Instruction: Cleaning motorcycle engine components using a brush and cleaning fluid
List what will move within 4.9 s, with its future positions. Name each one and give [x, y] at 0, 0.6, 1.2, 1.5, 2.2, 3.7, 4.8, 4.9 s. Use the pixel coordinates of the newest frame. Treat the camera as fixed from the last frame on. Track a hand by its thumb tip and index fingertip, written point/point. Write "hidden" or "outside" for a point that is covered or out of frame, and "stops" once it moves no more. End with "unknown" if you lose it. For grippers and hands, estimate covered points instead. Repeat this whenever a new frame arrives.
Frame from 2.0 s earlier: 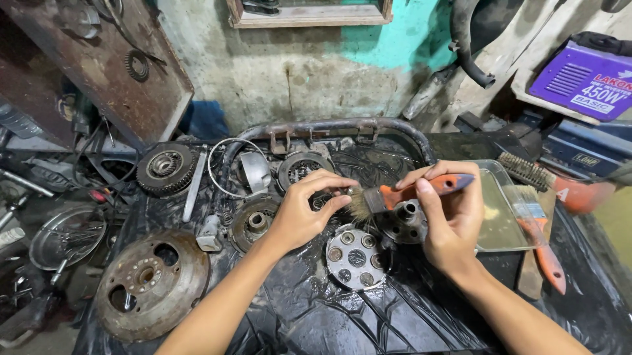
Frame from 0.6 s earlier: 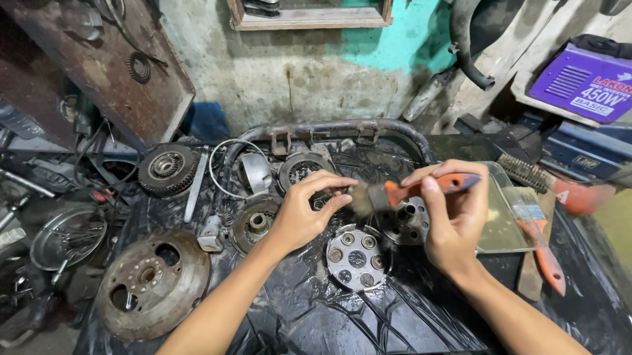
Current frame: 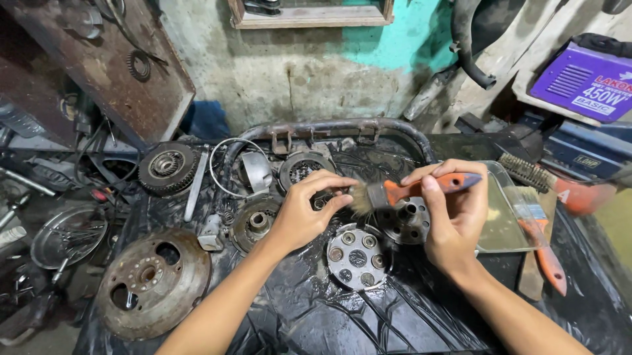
right hand: [428, 178]/[438, 176] [434, 177]/[445, 175] [441, 173]/[453, 171] [439, 172]/[450, 172] [430, 174]/[442, 173] [435, 175]/[445, 172] [433, 173]/[442, 170] [429, 176]/[438, 173]

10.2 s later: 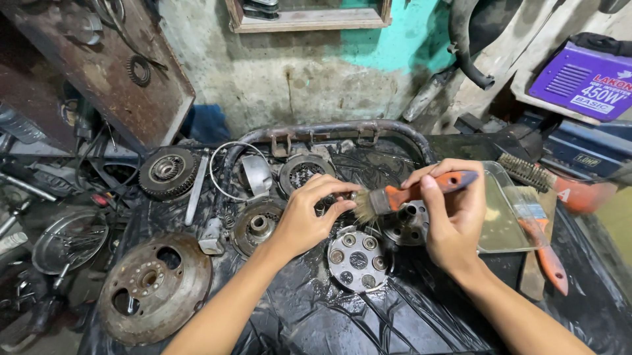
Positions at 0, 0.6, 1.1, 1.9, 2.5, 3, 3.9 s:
right hand: [428, 176]/[437, 173] [432, 174]/[441, 172] [442, 170]/[453, 170] [428, 178]/[437, 176] [426, 178]/[435, 176] [435, 179]/[443, 177] [434, 177]/[443, 176]

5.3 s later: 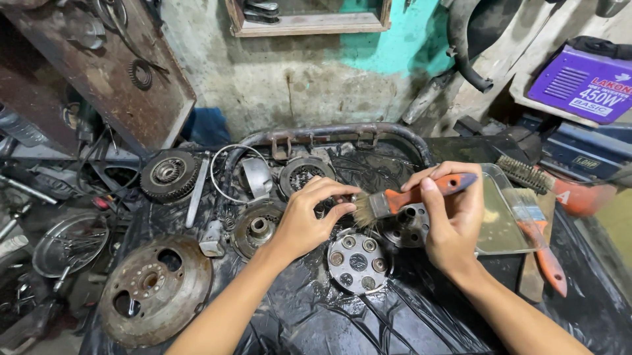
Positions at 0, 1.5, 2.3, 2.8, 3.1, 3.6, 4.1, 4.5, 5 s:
right hand: [425, 178]/[435, 177] [438, 179]/[447, 178] [435, 177]/[445, 176] [435, 175]/[445, 174] [436, 176]/[446, 175] [434, 176]/[444, 175] [427, 181]/[436, 179] stops

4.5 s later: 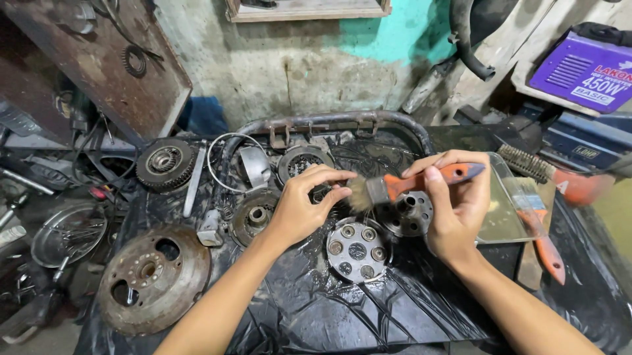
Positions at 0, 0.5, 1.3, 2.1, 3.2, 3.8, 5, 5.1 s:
orange-handled paintbrush with dirty bristles: [409, 183] [408, 186] [412, 181] [410, 180] [418, 176] stops
small metal coil spring: [342, 183] [341, 183] [342, 184] [342, 184] [349, 260] [353, 243] [359, 268] [358, 263]
left hand: [351, 188]/[355, 176] [351, 186]/[354, 175] [350, 189]/[354, 176] [351, 188]/[354, 176] [352, 265]/[355, 260] [357, 250]/[359, 237] [362, 283]/[369, 266] [360, 278]/[365, 263]

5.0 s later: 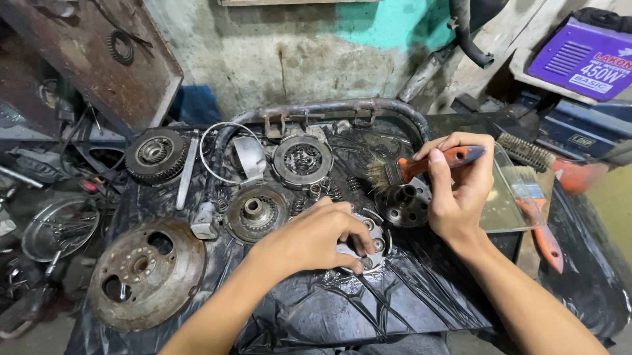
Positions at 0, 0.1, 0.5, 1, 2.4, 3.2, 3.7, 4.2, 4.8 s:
small metal coil spring: [357, 260] [357, 255] hidden hidden [343, 257] stops
small metal coil spring: hidden hidden hidden hidden hidden hidden hidden [297, 211] [295, 226]
left hand: [361, 275]/[367, 257] [359, 269]/[363, 255] [349, 256]/[367, 239] [349, 262]/[369, 236] [342, 267]/[353, 252] [340, 260]/[342, 253] [340, 192]/[345, 132] [311, 224]/[303, 212] [298, 234]/[288, 223]
right hand: [431, 149]/[439, 150] [433, 148]/[441, 149] [434, 150]/[442, 150] [435, 151]/[443, 150] [434, 150]/[443, 151] [437, 148]/[445, 149] [444, 150]/[456, 148] [443, 149]/[450, 148] [439, 152]/[446, 151]

